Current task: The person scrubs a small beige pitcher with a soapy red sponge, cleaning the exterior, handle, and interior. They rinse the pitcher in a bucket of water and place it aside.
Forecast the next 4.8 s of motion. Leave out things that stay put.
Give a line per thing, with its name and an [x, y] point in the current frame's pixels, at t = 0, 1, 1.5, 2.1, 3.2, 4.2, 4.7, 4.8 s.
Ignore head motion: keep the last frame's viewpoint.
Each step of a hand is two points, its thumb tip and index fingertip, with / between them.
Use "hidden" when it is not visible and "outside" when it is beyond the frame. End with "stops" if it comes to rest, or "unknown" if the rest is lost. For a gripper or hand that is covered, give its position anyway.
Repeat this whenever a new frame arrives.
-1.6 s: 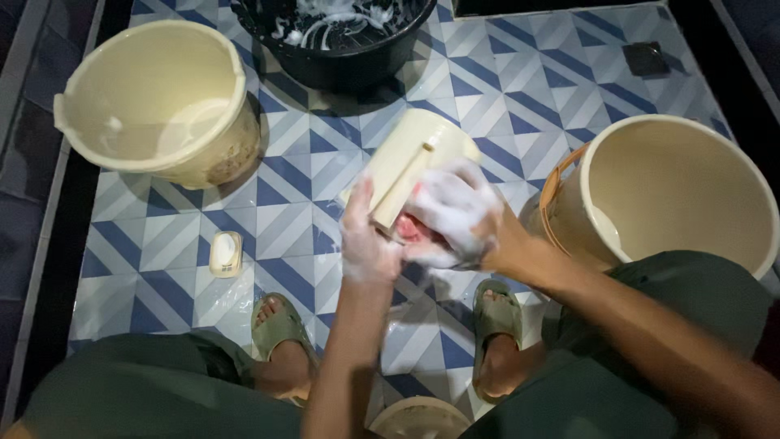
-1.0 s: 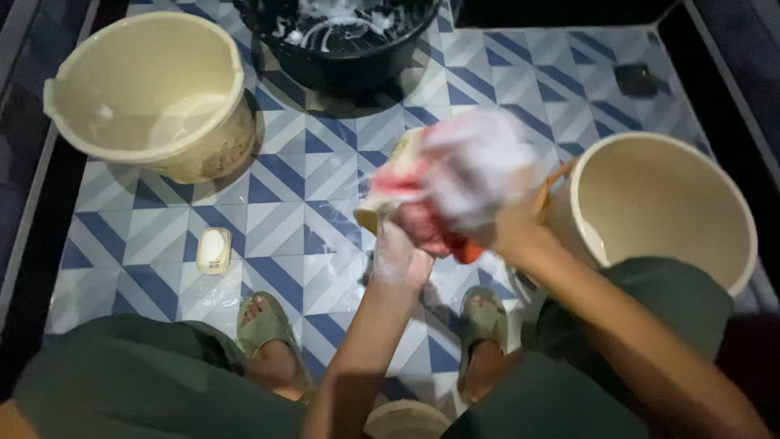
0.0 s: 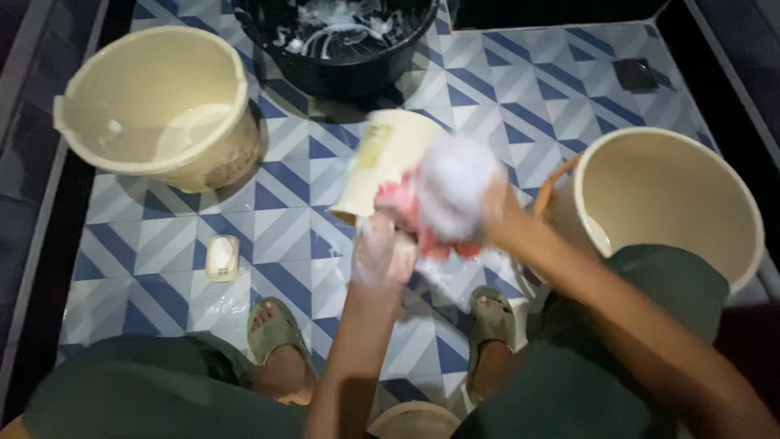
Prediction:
small beige pitcher with flower print: [384, 168] [417, 193] [381, 166] [379, 164] [389, 184] stops
soapy red scrubbing cloth: [427, 210] [491, 149] [450, 163] [449, 156] [469, 184] [458, 177] [424, 174] [446, 173]
left hand: [389, 190]/[396, 171] [406, 200]/[416, 172] [394, 217]/[393, 188] [425, 235]/[432, 212] [429, 215]/[432, 201] [433, 219]/[435, 204] [392, 189]/[400, 165] [408, 206]/[404, 180]
right hand: [422, 170]/[419, 152] [481, 128]/[492, 106] [432, 143]/[434, 117] [422, 164]/[421, 140] [443, 135]/[440, 129] [419, 131]/[424, 124] [417, 184]/[404, 150] [425, 161]/[412, 129]

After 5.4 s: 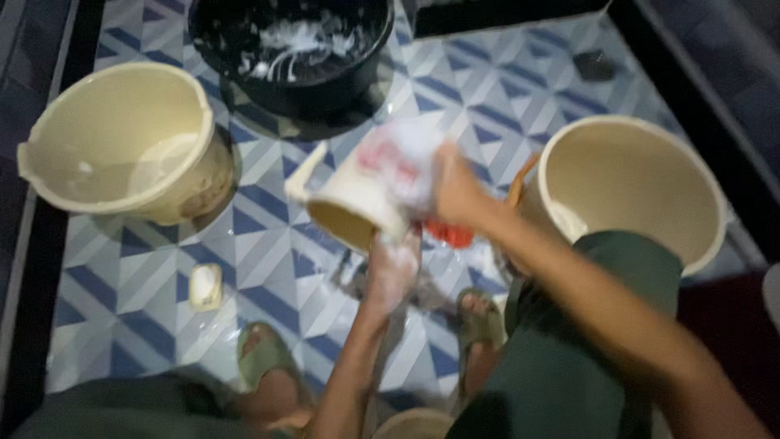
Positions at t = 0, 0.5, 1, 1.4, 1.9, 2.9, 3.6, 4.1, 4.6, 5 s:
small beige pitcher with flower print: [360, 195] [367, 225] [361, 179] [366, 200] [386, 197] [385, 180] [363, 173] [360, 186] [345, 204] [371, 213]
soapy red scrubbing cloth: [414, 180] [413, 208] [425, 178] [423, 203] [391, 206] [344, 229] [476, 123] [436, 172] [401, 201] [450, 109]
left hand: [416, 238]/[411, 231] [314, 206]/[372, 180] [399, 223]/[388, 201] [411, 235]/[405, 249] [317, 204]/[366, 174] [333, 216]/[372, 191] [355, 203]/[349, 178] [372, 243]/[375, 221] [295, 213]/[313, 191] [313, 228]/[339, 209]
right hand: [388, 166]/[382, 152] [391, 186]/[387, 165] [405, 140]/[405, 113] [388, 181]/[382, 165] [378, 244]/[358, 217] [348, 230]/[330, 212] [492, 43]/[480, 62] [402, 128]/[382, 117] [383, 174]/[370, 140] [497, 32]/[514, 12]

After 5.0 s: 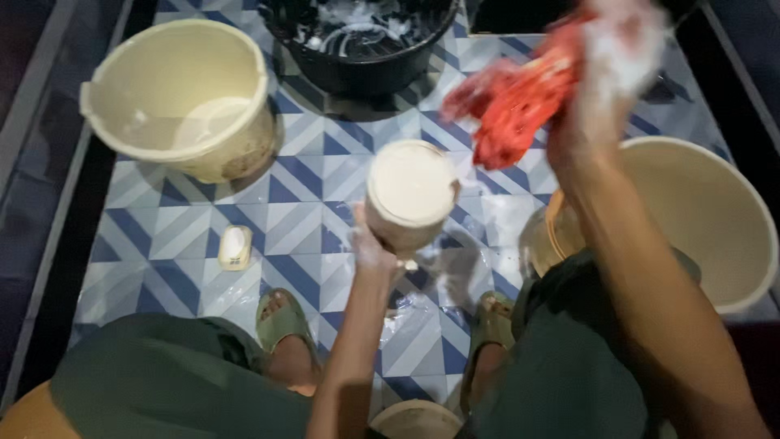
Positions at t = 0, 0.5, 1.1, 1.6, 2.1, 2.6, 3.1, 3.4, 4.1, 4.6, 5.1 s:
small beige pitcher with flower print: [409, 198] [399, 211] [387, 214] [399, 212] [378, 218] [334, 202] [376, 213] [413, 252] [404, 232] [412, 230] [418, 190]
soapy red scrubbing cloth: [522, 100] [424, 161] [400, 167] [353, 247] [380, 180] [453, 224] [448, 256] stops
left hand: [352, 203]/[378, 189] [344, 202]/[371, 183] [340, 205]/[361, 185] [360, 210]/[388, 200] [322, 203]/[343, 187] [276, 205]/[303, 187] [345, 194]/[378, 187] [364, 196]/[397, 197] [327, 198]/[350, 195] [359, 202]/[359, 222] [423, 209]/[409, 211]
right hand: [589, 26]/[610, 8] [397, 188]/[386, 144] [394, 178]/[389, 150] [363, 263]/[347, 244] [387, 206]/[383, 185] [436, 198]/[439, 186] [412, 255]/[404, 160] [489, 224]/[402, 169] [397, 302]/[368, 233] [433, 191]/[401, 216] [438, 220]/[445, 146]

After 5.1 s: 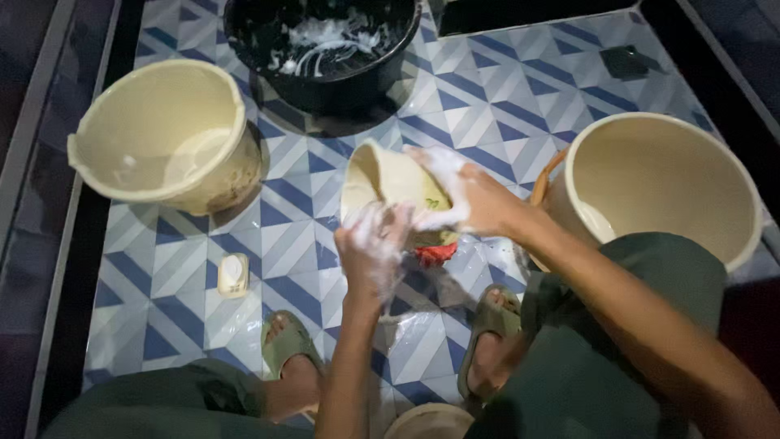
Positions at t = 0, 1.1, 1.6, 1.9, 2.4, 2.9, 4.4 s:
small beige pitcher with flower print: [396, 195] [391, 194] [448, 216] [433, 215] [445, 222] [464, 224] [484, 207]
left hand: [403, 212]/[390, 216] [350, 212]/[357, 207] [405, 216]/[402, 224] [379, 205]/[375, 217] [402, 203]/[406, 205] [420, 220]/[421, 221] [440, 231]/[430, 182]
right hand: [418, 221]/[417, 149] [415, 177]/[409, 124] [432, 193]/[419, 168] [426, 166]/[420, 180] [440, 224]/[445, 205] [453, 179]/[447, 197] [477, 175]/[466, 144]

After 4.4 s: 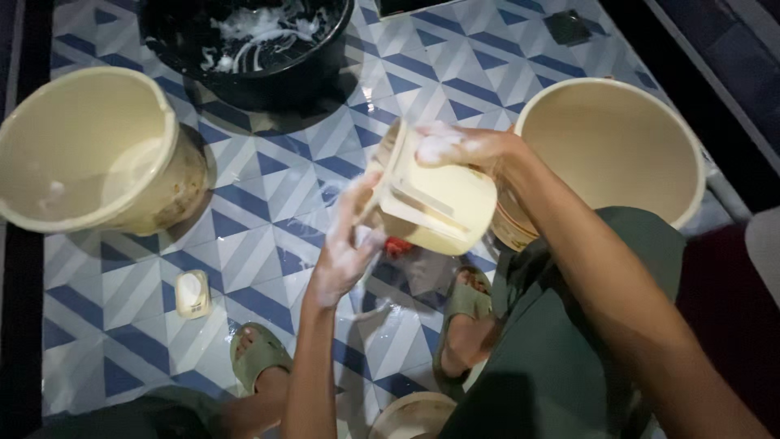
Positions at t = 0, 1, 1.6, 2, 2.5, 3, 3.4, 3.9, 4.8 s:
small beige pitcher with flower print: [433, 195] [422, 222] [395, 235] [364, 229] [373, 201] [362, 186] [342, 236] [314, 231] [318, 232]
left hand: [384, 228]/[372, 176] [376, 233]/[371, 235] [344, 202]/[342, 225] [308, 230]/[294, 203] [276, 228]/[305, 181] [374, 208]/[367, 224] [234, 229]/[272, 238] [317, 213]/[304, 240] [217, 227]/[261, 243]
right hand: [423, 161]/[411, 129] [409, 179]/[398, 190] [389, 248]/[390, 214] [392, 186]/[360, 200] [402, 162]/[381, 142] [392, 220]/[389, 153] [321, 165]/[305, 161] [348, 160]/[345, 175] [347, 200]/[338, 211]

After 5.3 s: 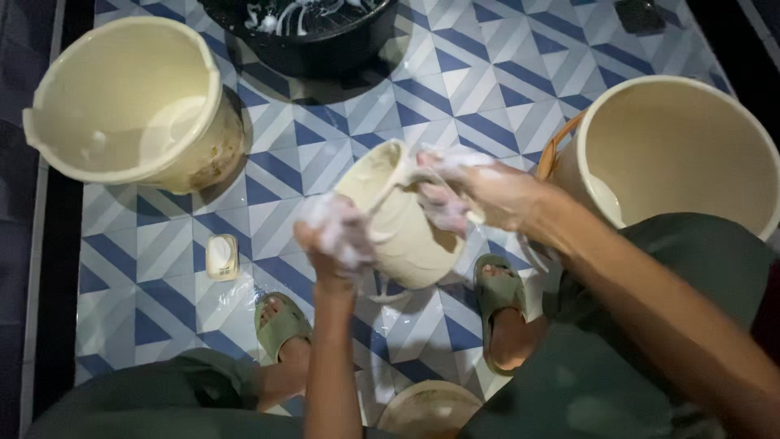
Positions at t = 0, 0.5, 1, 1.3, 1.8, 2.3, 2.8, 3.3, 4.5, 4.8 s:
small beige pitcher with flower print: [400, 217] [388, 212] [412, 197] [361, 192] [356, 158] [388, 172] [436, 251] [356, 169] [373, 185] [371, 177]
left hand: [357, 205]/[349, 217] [326, 201]/[311, 200] [406, 195]/[405, 180] [411, 211]/[406, 198] [414, 217]/[403, 210] [362, 211]/[347, 182] [386, 207]/[389, 197] [350, 193]/[372, 166] [326, 201]/[342, 186] [327, 206]/[368, 182]
right hand: [421, 151]/[427, 193] [424, 181]/[401, 189] [430, 149]/[428, 169] [404, 196]/[401, 174] [432, 124]/[420, 150] [435, 132]/[427, 110] [431, 273]/[415, 229] [375, 203]/[414, 117] [405, 253]/[371, 232] [388, 226]/[363, 173]

